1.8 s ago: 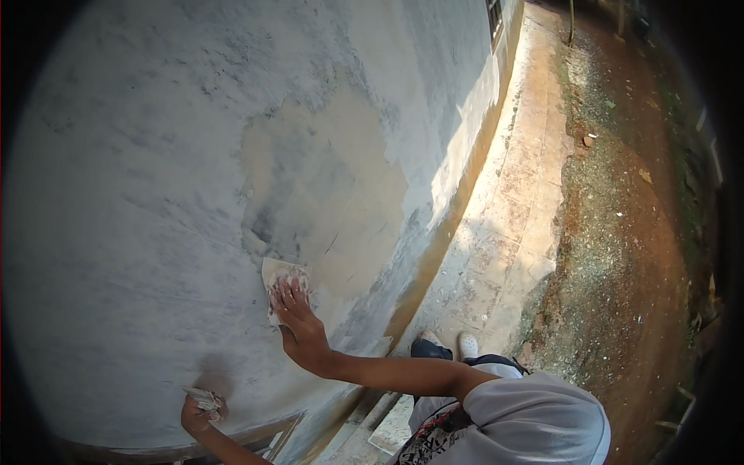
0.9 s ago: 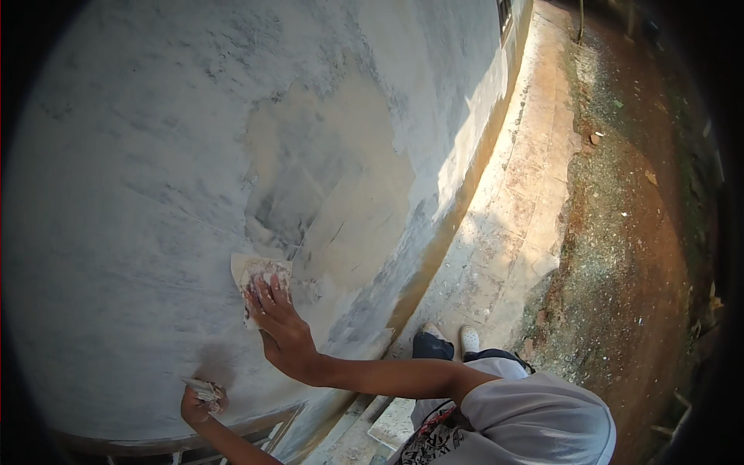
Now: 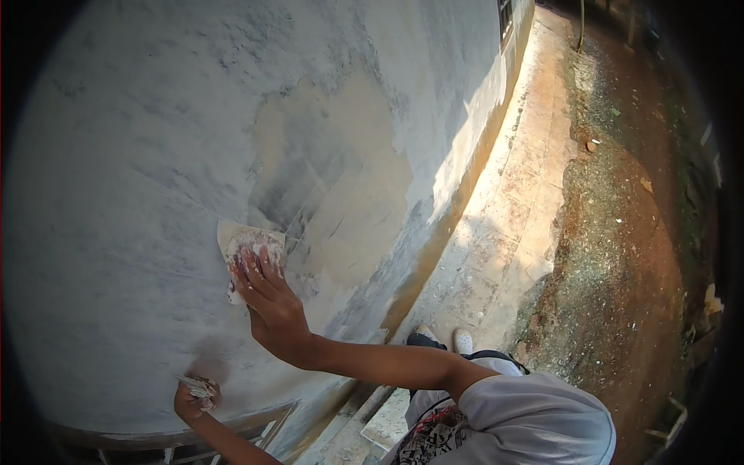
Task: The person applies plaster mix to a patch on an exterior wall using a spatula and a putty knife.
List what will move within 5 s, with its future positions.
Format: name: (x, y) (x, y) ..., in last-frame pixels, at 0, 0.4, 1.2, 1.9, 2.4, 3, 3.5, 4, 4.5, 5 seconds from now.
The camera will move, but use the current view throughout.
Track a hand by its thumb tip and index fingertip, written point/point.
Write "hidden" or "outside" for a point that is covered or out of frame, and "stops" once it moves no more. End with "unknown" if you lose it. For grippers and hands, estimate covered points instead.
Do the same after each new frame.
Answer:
wide red plaster spatula: (250, 256) (346, 201) (280, 346) (303, 235) (336, 300) (441, 296) (437, 308) (459, 291) (437, 317) (442, 269)
narrow metal putty knife: (198, 388) (200, 385) (194, 390) (196, 389) (265, 367) (399, 339) (406, 338) (406, 319) (391, 331) (300, 334)
left hand: (207, 404)/(205, 384) (209, 402)/(204, 385) (204, 407)/(196, 380) (204, 404)/(202, 384) (279, 386)/(278, 373) (407, 361)/(411, 349) (418, 352)/(419, 349) (418, 349)/(423, 334) (374, 342)/(375, 341) (303, 348)/(298, 343)
right hand: (255, 297)/(235, 268) (356, 222)/(351, 193) (302, 363)/(284, 343) (299, 272)/(290, 242) (352, 295)/(340, 284) (462, 305)/(448, 290) (477, 320)/(445, 328) (477, 295)/(465, 290) (457, 309)/(443, 305) (462, 260)/(438, 257)

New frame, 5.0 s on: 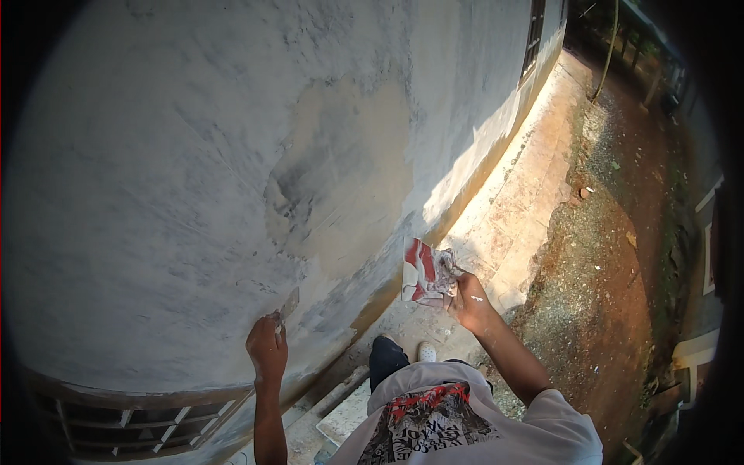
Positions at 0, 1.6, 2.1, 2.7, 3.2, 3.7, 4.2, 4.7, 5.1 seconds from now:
wide red plaster spatula: (429, 274) (367, 251) (355, 290) (317, 290) (308, 208) (295, 221) (417, 188) (382, 291) (386, 297)
narrow metal putty knife: (282, 314) (219, 327) (297, 315) (259, 319) (194, 328) (189, 336) (208, 318) (315, 296) (315, 302)
left hand: (283, 328)/(280, 322) (234, 339)/(223, 330) (339, 317)/(320, 310) (307, 312)/(282, 307) (215, 352)/(203, 331) (197, 348)/(201, 341) (224, 343)/(218, 326) (358, 324)/(335, 307) (353, 314)/(336, 305)
right hand: (449, 269)/(428, 263) (383, 241)/(375, 228) (370, 297)/(377, 278) (355, 307)/(341, 301) (335, 203)/(338, 191) (329, 213)/(332, 198) (436, 199)/(437, 192) (412, 310)/(411, 308) (407, 324)/(431, 279)

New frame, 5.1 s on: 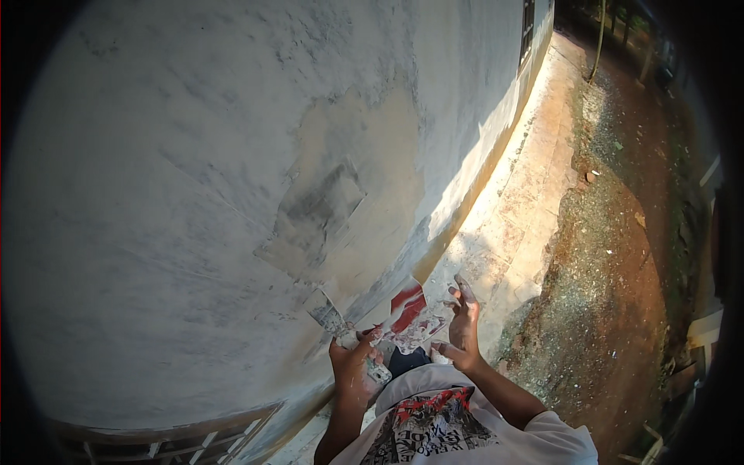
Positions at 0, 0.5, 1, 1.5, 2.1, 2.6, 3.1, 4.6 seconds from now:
wide red plaster spatula: (409, 315) (396, 344) (394, 361) (324, 208) (309, 224) (297, 238) (311, 219) (314, 224)
narrow metal putty knife: (337, 325) (333, 314) (344, 312) (190, 326) stops
left hand: (377, 335)/(358, 325) (376, 336)/(355, 324) (382, 349)/(363, 325) (235, 366)/(208, 339) (235, 363)/(206, 337) (231, 361)/(205, 333) (233, 361)/(205, 335) (228, 357)/(204, 332)
right hand: (432, 341)/(454, 295) (426, 330)/(390, 334) (413, 356)/(385, 355) (341, 223)/(338, 225) (332, 236)/(331, 234) (318, 250)/(321, 248) (335, 239)/(335, 235) (335, 237)/(336, 235)

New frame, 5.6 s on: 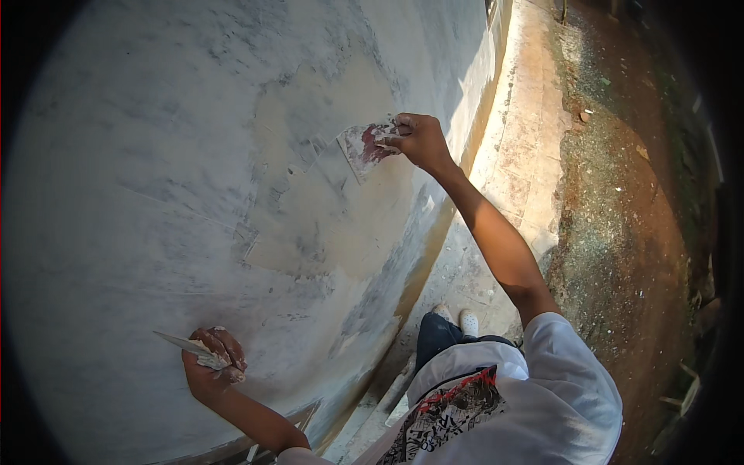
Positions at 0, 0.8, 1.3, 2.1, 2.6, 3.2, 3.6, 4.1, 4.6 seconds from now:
wide red plaster spatula: (370, 146) (397, 79) (268, 245) (319, 187) (410, 74) (416, 65) (266, 252) (433, 42) (371, 89)
left hand: (244, 375)/(215, 354) (249, 376)/(218, 352) (239, 374)/(215, 352) (242, 373)/(217, 350) (245, 372)/(219, 350) (252, 379)/(221, 337) (246, 374)/(219, 352) (252, 382)/(222, 339) (248, 373)/(221, 351)
right hand: (384, 142)/(395, 135) (411, 77)/(415, 67) (305, 222)/(292, 205) (349, 170)/(347, 153) (419, 76)/(422, 70) (427, 63)/(433, 57) (308, 226)/(301, 207) (445, 43)/(449, 36) (387, 81)/(391, 72)

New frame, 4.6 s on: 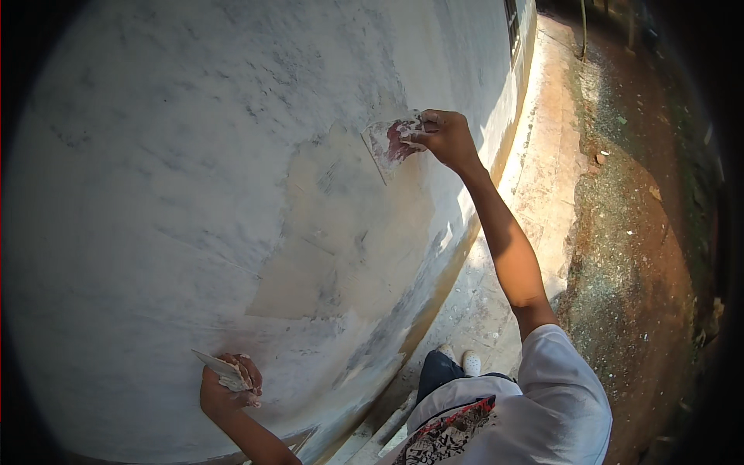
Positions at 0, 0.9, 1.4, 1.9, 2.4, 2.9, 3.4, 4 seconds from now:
wide red plaster spatula: (393, 143) (439, 106) (324, 216) (453, 138) (367, 240) (360, 241) (368, 231) (377, 217)
right hand: (409, 137)/(414, 126) (451, 106)/(455, 100) (353, 207)/(352, 188) (464, 142)/(460, 132) (389, 238)/(386, 228) (383, 237)/(383, 229) (386, 229)/(387, 219) (395, 217)/(396, 211)

